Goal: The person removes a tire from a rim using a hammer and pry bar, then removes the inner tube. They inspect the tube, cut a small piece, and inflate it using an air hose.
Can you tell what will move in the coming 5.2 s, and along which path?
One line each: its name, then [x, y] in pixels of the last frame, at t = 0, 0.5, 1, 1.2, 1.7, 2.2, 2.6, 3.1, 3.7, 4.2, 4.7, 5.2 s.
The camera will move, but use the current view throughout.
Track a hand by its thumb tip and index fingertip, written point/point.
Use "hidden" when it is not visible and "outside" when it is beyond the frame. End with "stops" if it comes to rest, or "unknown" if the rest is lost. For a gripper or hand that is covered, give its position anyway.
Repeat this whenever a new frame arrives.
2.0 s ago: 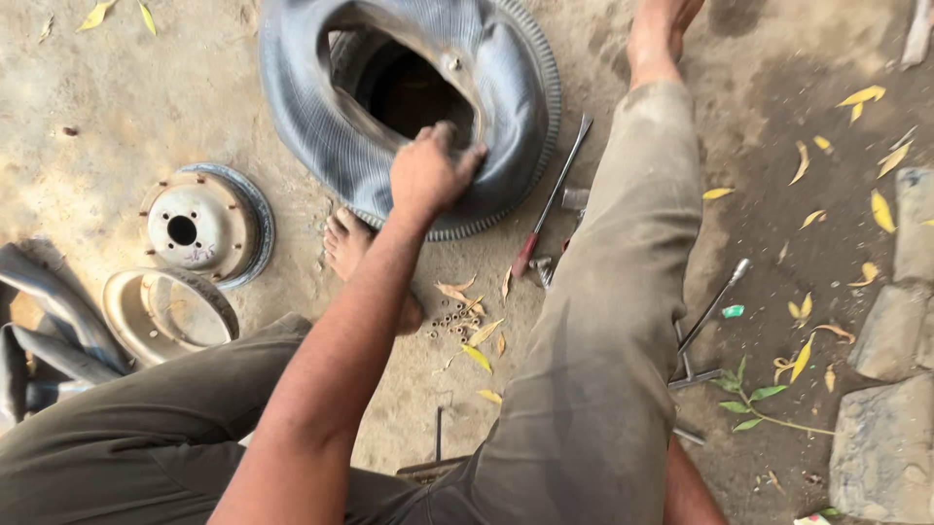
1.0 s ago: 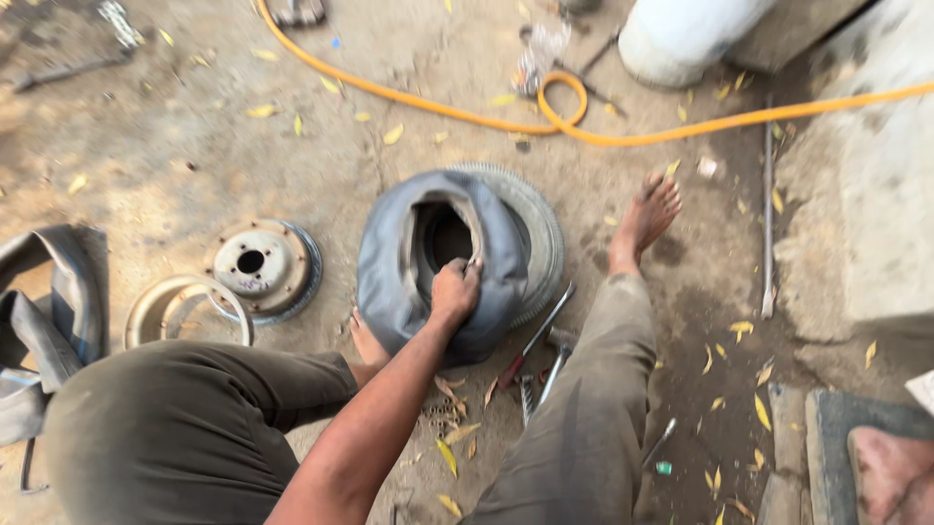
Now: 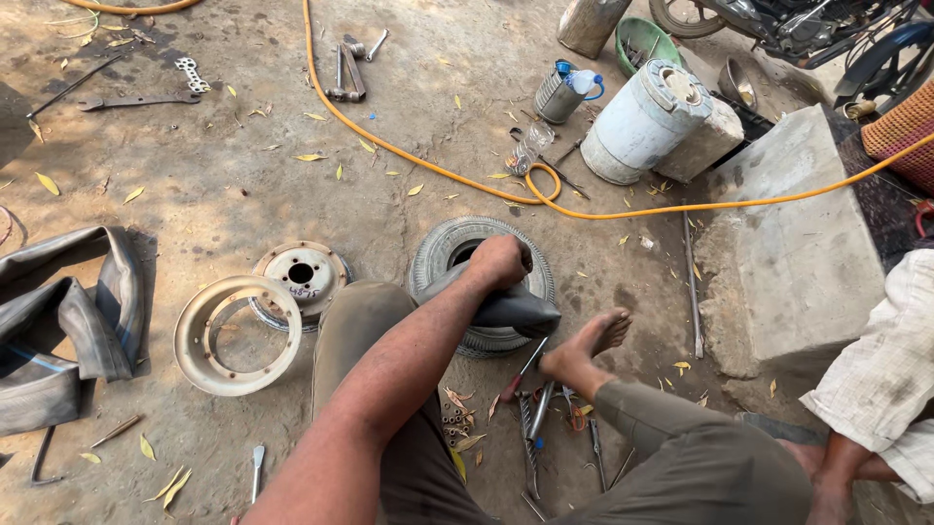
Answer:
dark grey rubber inner tube: [499, 306] [498, 311] [526, 325] [535, 336] [531, 331] [522, 327] [523, 327] [529, 330] [534, 336] [528, 340] stops
small orange-handled valve tool: hidden [585, 248] [587, 288] [593, 302] [581, 292] [587, 290] [597, 294] [594, 281] [591, 292] [578, 298] stops
left hand: [526, 272]/[533, 268] [523, 269]/[524, 258] [564, 288]/[564, 282] [570, 300]/[567, 294] [568, 293]/[561, 286] [560, 290]/[558, 282] [560, 287]/[551, 287] [559, 290]/[560, 280] [560, 294]/[560, 285] [561, 302]/[560, 290] [559, 303]/[556, 295] [558, 305]/[556, 297]
right hand: [869, 464]/[874, 458] [565, 249]/[565, 239] [573, 282]/[574, 279] [578, 296]/[577, 293] [569, 295]/[566, 287] [579, 294]/[581, 280] [582, 296]/[585, 288] [592, 281]/[588, 275] [588, 293]/[584, 287] [571, 292]/[579, 300] [565, 297]/[573, 304] [563, 302]/[570, 301]

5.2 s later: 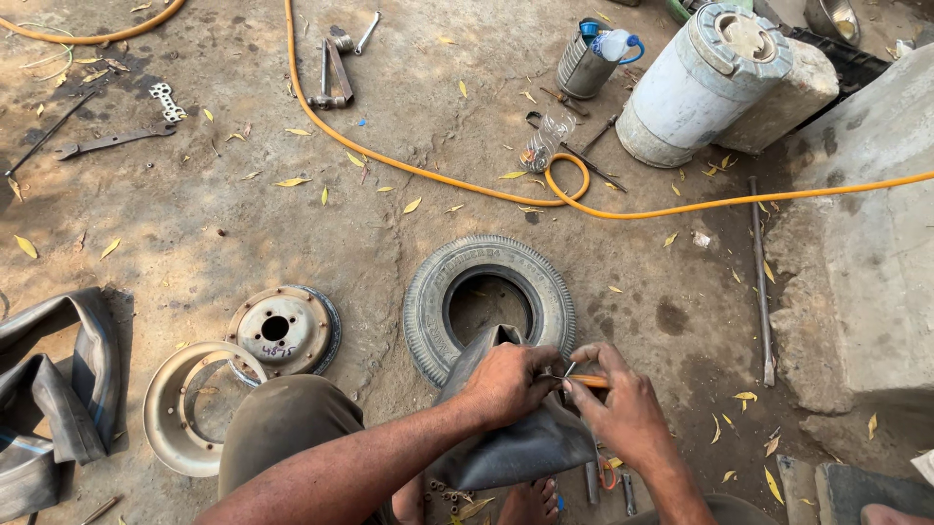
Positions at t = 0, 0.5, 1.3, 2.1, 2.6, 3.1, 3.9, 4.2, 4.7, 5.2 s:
dark grey rubber inner tube: [514, 440] [506, 434] [504, 430] [503, 431] [511, 427] [511, 427] [523, 386] [495, 281] stops
small orange-handled valve tool: [584, 381] [576, 383] [572, 376] [576, 378] [580, 378] [580, 376] [796, 371] [788, 386] hidden hidden
left hand: [557, 386]/[556, 371] [552, 384]/[549, 373] [548, 382]/[546, 369] [550, 385]/[546, 373] [546, 385]/[547, 372] [553, 384]/[545, 373] [539, 336]/[525, 338] [537, 351]/[540, 335] [540, 368]/[539, 361] [532, 360]/[538, 358]
right hand: [564, 380]/[575, 376] [562, 387]/[570, 376] [558, 375]/[570, 380] [558, 376]/[573, 379] [559, 378]/[571, 375] [560, 376]/[574, 380] [785, 362]/[785, 360] [763, 371]/[763, 367] [573, 439]/[581, 427] [510, 450]/[523, 433]

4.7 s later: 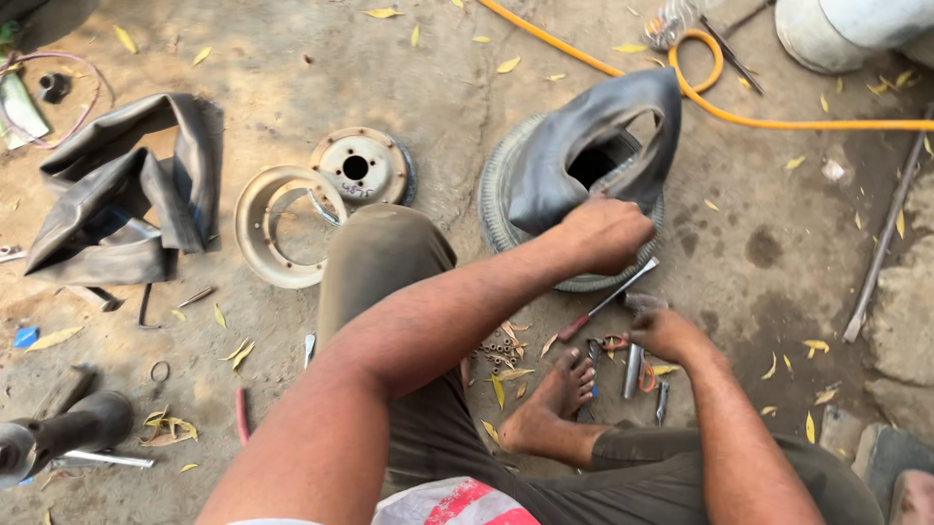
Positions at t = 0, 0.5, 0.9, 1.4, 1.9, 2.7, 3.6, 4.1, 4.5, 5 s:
dark grey rubber inner tube: [591, 153] [600, 159] [604, 160] [600, 144] [581, 195] [607, 153] stops
long red-handled screwdriver: [607, 300] [607, 300] [607, 300] [605, 211] outside outside hidden hidden outside [383, 85]
orange air hose: [569, 50] [569, 50] [569, 50] [569, 50] [569, 50] [569, 50] hidden hidden outside [407, 116]
left hand: [626, 253]/[626, 247] [620, 244]/[626, 244] [629, 248]/[636, 253] [625, 230]/[638, 220] [565, 189]/[572, 158] [265, 68]/[245, 56] [282, 66]/[238, 57] [279, 58]/[239, 52] [271, 63]/[235, 52] [251, 70]/[229, 37]
right hand: [630, 335]/[640, 327] [559, 333]/[574, 322] [562, 311]/[573, 314] [689, 276]/[680, 281] [639, 46]/[635, 34] outside unknown

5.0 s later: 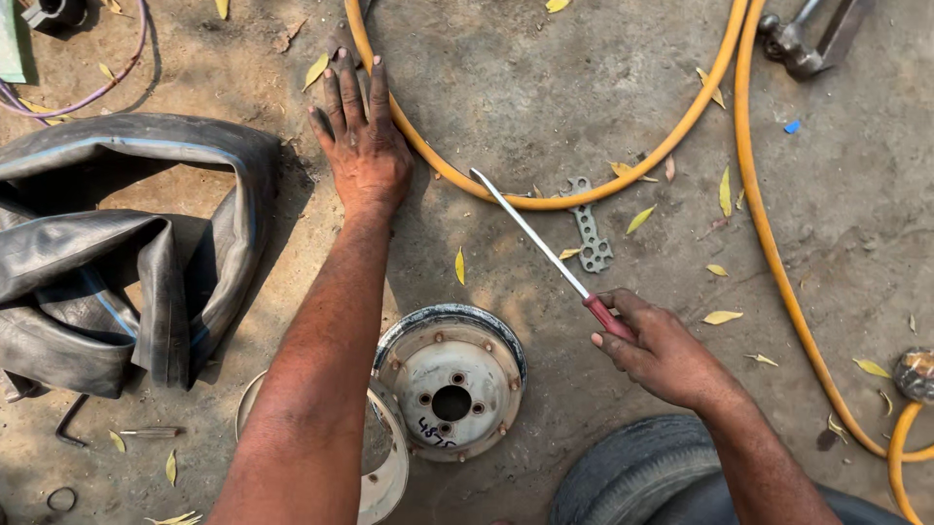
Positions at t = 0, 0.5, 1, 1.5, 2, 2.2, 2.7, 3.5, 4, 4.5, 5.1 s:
dark grey rubber inner tube: [817, 508] [817, 508] [817, 508] [817, 508] [817, 508] [817, 508] [817, 508] [817, 508] [817, 508] [817, 508] [749, 523]
long red-handled screwdriver: [552, 255] [649, 433] [623, 488] stops
orange air hose: [540, 203] [517, 236] outside outside [497, 450] [545, 398] outside outside outside outside outside
left hand: [384, 117]/[380, 60] [492, 229]/[472, 195] outside outside [448, 453]/[456, 415] [490, 400]/[502, 372] outside outside outside outside outside
right hand: [604, 336]/[608, 307] outside/[665, 492] outside outside outside outside outside outside outside outside outside

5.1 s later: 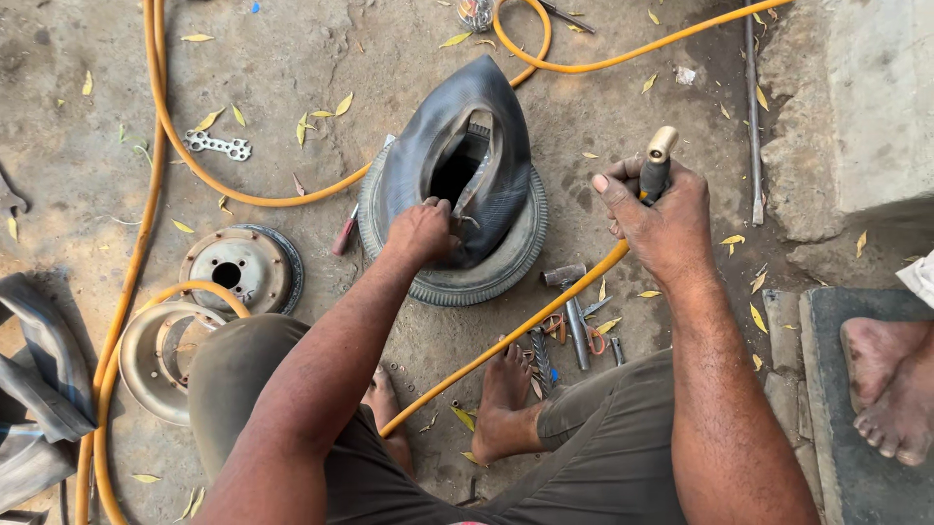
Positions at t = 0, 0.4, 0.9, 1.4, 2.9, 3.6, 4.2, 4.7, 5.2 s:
dark grey rubber inner tube: [461, 160] [455, 172] [456, 291] [562, 214] [416, 225] [423, 210] [415, 230] [414, 232] [439, 190]
orange air hose: [569, 295] [541, 292] [464, 367] [505, 332] [415, 362] [487, 357] stops
left hand: [452, 238]/[444, 217] [452, 241]/[454, 240] [472, 251]/[479, 234] [470, 261]/[476, 264] [413, 149]/[455, 166] [478, 193]/[481, 188] [489, 196]/[498, 199] [472, 203]/[467, 188] [498, 242]/[464, 182]
right hand: [595, 184]/[607, 183] [549, 203]/[559, 194] [498, 262]/[493, 233] [601, 152]/[609, 148] [573, 278]/[553, 269] [494, 214]/[479, 228] [471, 237]/[466, 246] [462, 242]/[460, 252] [471, 252]/[468, 260]

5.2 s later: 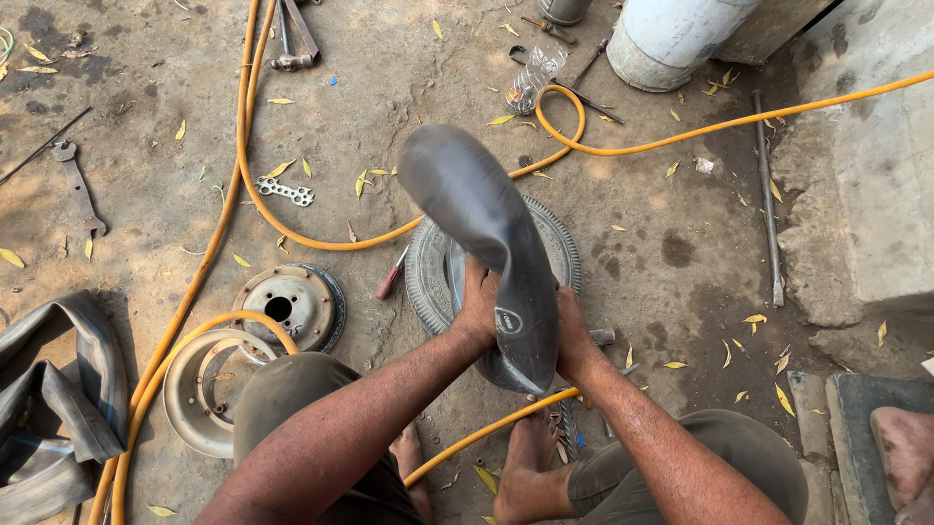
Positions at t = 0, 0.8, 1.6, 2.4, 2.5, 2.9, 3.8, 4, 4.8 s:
dark grey rubber inner tube: [493, 248] [530, 254] [607, 170] [575, 168] [589, 173] [584, 193] [600, 249] [587, 250] [585, 244]
orange air hose: [525, 413] [525, 412] [539, 366] [555, 406] [554, 408] [554, 413] [548, 415] [557, 414] [555, 412]
left hand: [546, 299]/[517, 243] [510, 245]/[535, 265] [583, 300]/[525, 166] [563, 265]/[507, 144] [570, 275]/[514, 151] [575, 282]/[519, 163] [568, 308]/[522, 191] [556, 288]/[505, 185] [558, 293]/[505, 188]
right hand: [520, 306]/[515, 314] [536, 313]/[536, 300] [597, 249]/[589, 235] [591, 263]/[588, 267] [601, 254]/[590, 251] [599, 255]/[592, 248] [570, 291]/[562, 299] [565, 291]/[553, 293] [575, 281]/[558, 284]

